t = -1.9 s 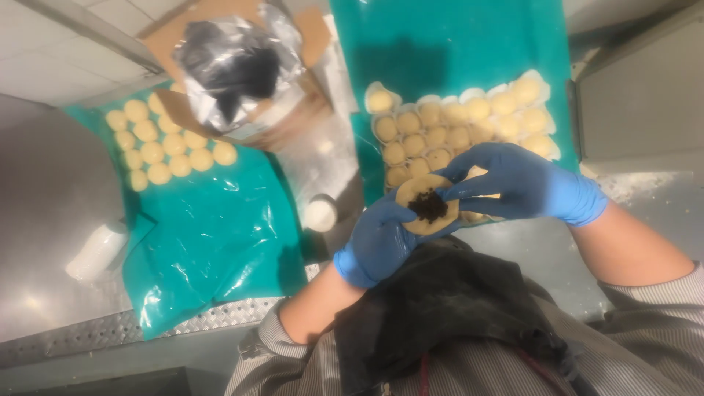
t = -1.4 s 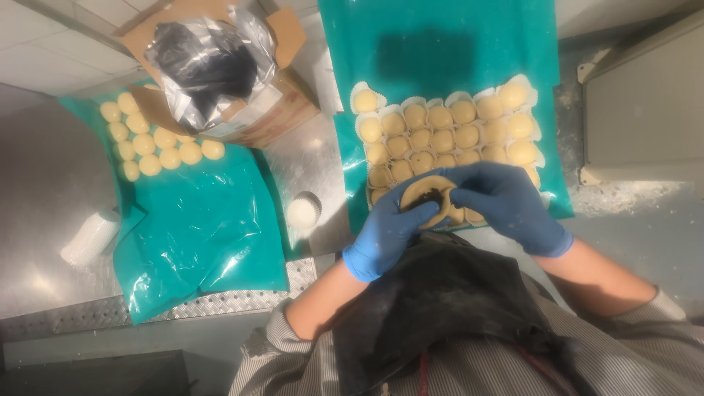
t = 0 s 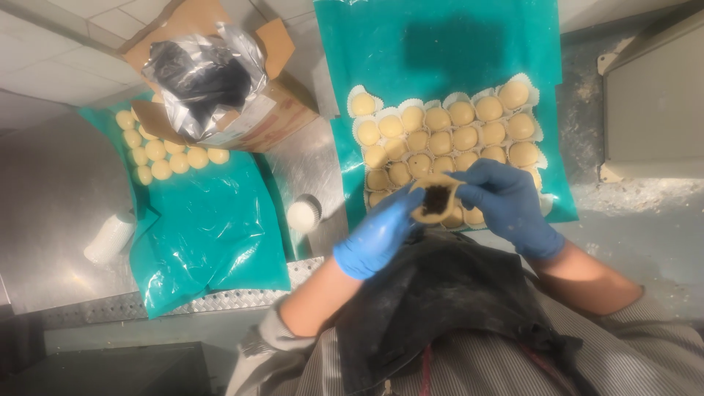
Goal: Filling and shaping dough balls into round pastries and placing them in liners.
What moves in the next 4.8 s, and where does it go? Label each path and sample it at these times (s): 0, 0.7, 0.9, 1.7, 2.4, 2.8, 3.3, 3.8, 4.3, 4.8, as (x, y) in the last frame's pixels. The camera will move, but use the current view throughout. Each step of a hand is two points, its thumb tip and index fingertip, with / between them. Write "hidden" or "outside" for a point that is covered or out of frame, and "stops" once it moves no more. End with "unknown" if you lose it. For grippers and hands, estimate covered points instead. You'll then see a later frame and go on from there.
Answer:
pale yellow dough ball with dark filling: (436, 200) (436, 209) (433, 202) (437, 206) (440, 217) (437, 200) (447, 208) (452, 215) (439, 229) (428, 247)
left hand: (417, 194)/(427, 174) (442, 227)/(450, 206) (433, 194)/(452, 182) (435, 198)/(450, 171) (434, 202)/(453, 173) (436, 193)/(456, 165) (442, 202)/(462, 171) (454, 214)/(468, 193) (428, 198)/(462, 183) (415, 174)/(492, 178)
right hand: (454, 193)/(459, 194) (449, 210)/(456, 201) (446, 207)/(451, 194) (457, 204)/(460, 195) (457, 216)/(459, 205) (458, 204)/(459, 196) (462, 211)/(469, 201) (460, 235)/(459, 210) (445, 255)/(462, 237) (435, 259)/(433, 245)

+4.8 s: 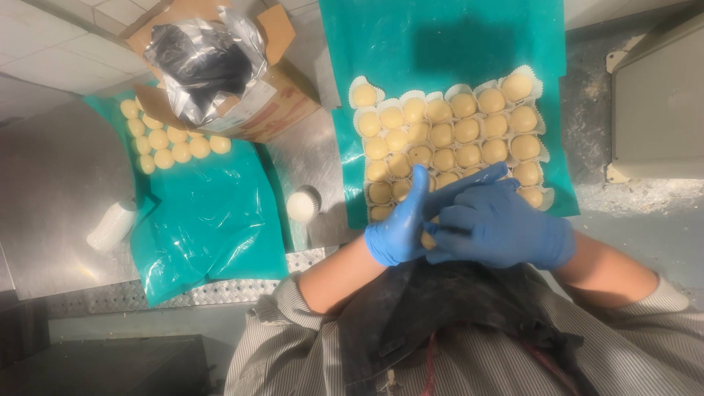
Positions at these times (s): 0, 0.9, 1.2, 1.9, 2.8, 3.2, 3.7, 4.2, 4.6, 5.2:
pale yellow dough ball with dark filling: (431, 234) (424, 218) (441, 227) (424, 205) (453, 205) (428, 209) (395, 215) (396, 213) (492, 189) (493, 187)
white paper liner: hidden hidden hidden hidden hidden hidden hidden hidden (305, 208) (307, 194)
left hand: (420, 160)/(499, 167) (395, 158)/(471, 148) (418, 173)/(469, 154) (426, 180)/(440, 198) (405, 154)/(477, 155) (343, 171)/(429, 125) (336, 170)/(421, 126) (332, 155)/(376, 118) (293, 207)/(290, 201) (302, 194)/(293, 184)
right hand: (438, 247)/(436, 233) (439, 239)/(442, 211) (445, 239)/(455, 220) (564, 175)/(519, 162) (453, 233)/(449, 194) (389, 246)/(391, 228) (390, 216)/(389, 187) (407, 220)/(399, 194) (505, 167)/(489, 172) (495, 195)/(490, 173)

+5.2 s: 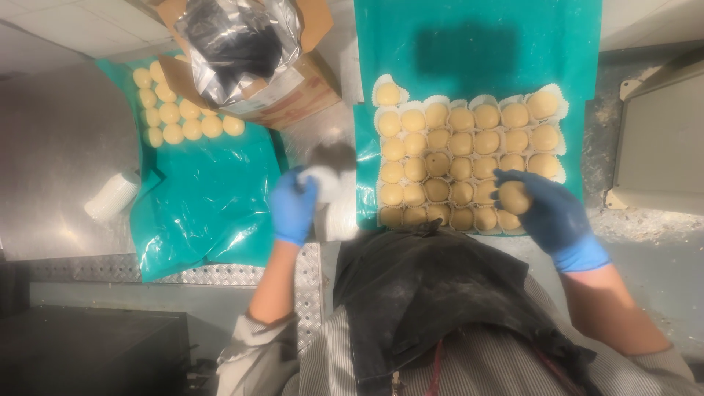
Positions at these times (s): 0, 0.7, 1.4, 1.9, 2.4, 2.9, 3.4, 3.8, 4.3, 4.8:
pale yellow dough ball with dark filling: (514, 197) (442, 172) (457, 130) (412, 76) (396, 90) (392, 77) stops
white paper liner: (319, 181) (427, 174) (456, 141) (408, 67) (393, 84) (392, 70) stops
pale yellow dough ball: (233, 124) (233, 124) (233, 124) (233, 124) (233, 124) (236, 114) (220, 120) (266, 192) (267, 197) (261, 199)
left hand: (312, 181)/(303, 171) (425, 156)/(433, 159) (451, 130)/(440, 122) (417, 121)/(399, 83) (299, 201)/(285, 189) (234, 114)/(239, 112) (229, 119)/(223, 120) (277, 198)/(292, 192) (283, 194)/(291, 181) (277, 205)/(286, 187)
right hand: (508, 206)/(505, 184) (434, 171)/(436, 151) (462, 116)/(467, 109) (418, 60)/(424, 63) (407, 88)/(409, 81) (492, 171)/(493, 167) (434, 183)/(437, 177) (307, 181)/(303, 171) (297, 197)/(306, 175) (301, 196)/(307, 189)

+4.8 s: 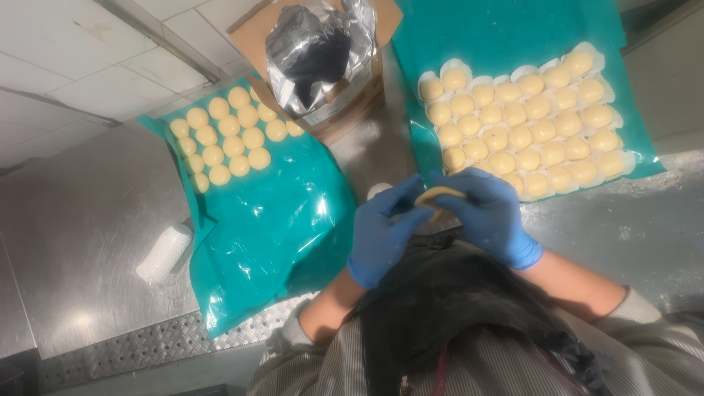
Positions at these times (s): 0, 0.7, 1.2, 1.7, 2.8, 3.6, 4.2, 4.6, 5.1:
pale yellow dough ball: (440, 198) (443, 203) (440, 204) (437, 212) (426, 226) (419, 230) (414, 236) (396, 225) (347, 208)
left hand: (426, 208)/(427, 190) (430, 212)/(428, 202) (426, 217)/(422, 200) (418, 225)/(417, 223) (417, 236)/(417, 221) (416, 234)/(413, 217) (403, 234)/(404, 228) (385, 221)/(386, 214) (370, 218)/(378, 199)
right hand: (432, 199)/(436, 191) (428, 215)/(428, 199) (432, 209)/(435, 208) (430, 222)/(429, 207) (427, 223)/(432, 219) (418, 227)/(426, 220) (415, 248)/(417, 225) (401, 222)/(403, 215) (352, 196)/(367, 202)

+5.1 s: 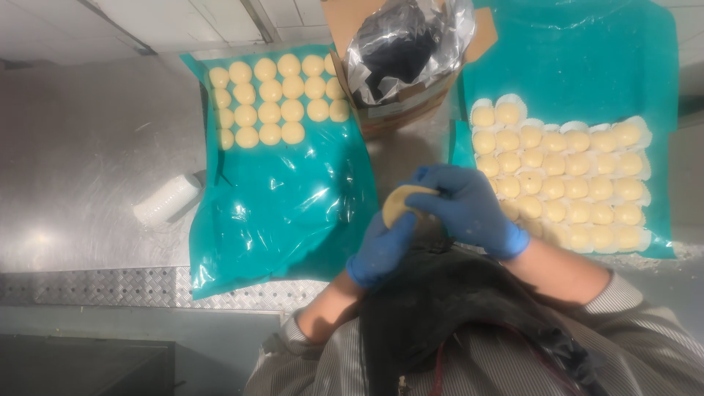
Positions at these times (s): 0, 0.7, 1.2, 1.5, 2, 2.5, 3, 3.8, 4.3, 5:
pale yellow dough ball: (408, 207) (341, 190) (336, 186) (340, 167) (374, 123) (378, 119) (369, 119) (391, 138) (508, 195) (603, 212)
left hand: (414, 223)/(425, 207) (311, 201)/(334, 181) (307, 195)/(334, 170) (323, 179)/(327, 157) (332, 124)/(365, 99) (326, 126)/(361, 94) (384, 119)/(363, 99) (406, 144)/(396, 119) (508, 184)/(522, 167) (605, 208)/(595, 200)
right hand: (408, 197)/(421, 207) (372, 95)/(380, 82) (376, 88)/(389, 73) (382, 70)/(388, 75) (375, 107)/(361, 107) (371, 117)/(366, 121) (376, 78)/(361, 79) (419, 119)/(408, 110) (529, 194)/(525, 187) (634, 212)/(635, 186)

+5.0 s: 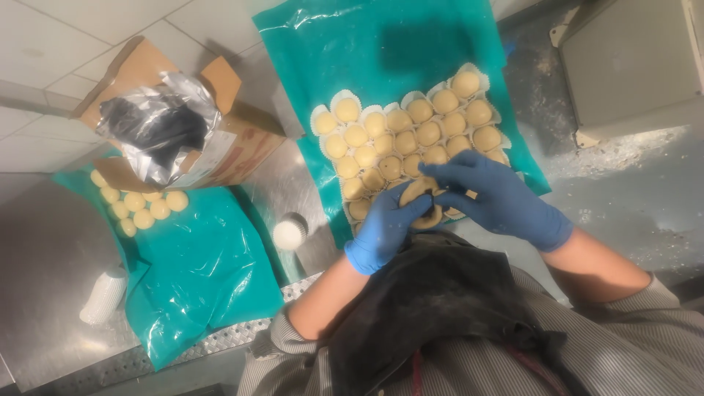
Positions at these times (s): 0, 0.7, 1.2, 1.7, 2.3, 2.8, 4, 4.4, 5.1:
pale yellow dough ball: (422, 204) (449, 216) (436, 184) (433, 202) (433, 213) (425, 200) (434, 198) (429, 207) (432, 221)
left hand: (427, 196)/(428, 185) (448, 203)/(471, 197) (433, 177)/(442, 154) (431, 174)/(446, 167) (437, 227)/(445, 212) (431, 194)/(447, 178) (423, 193)/(434, 169) (424, 195)/(445, 169) (400, 164)/(450, 153)
right hand: (437, 199)/(428, 174) (468, 215)/(458, 189) (454, 178)/(454, 172) (452, 200)/(455, 189) (442, 221)/(440, 198) (440, 209)/(450, 202) (447, 197)/(453, 190) (436, 220)/(442, 209) (439, 236)/(438, 216)

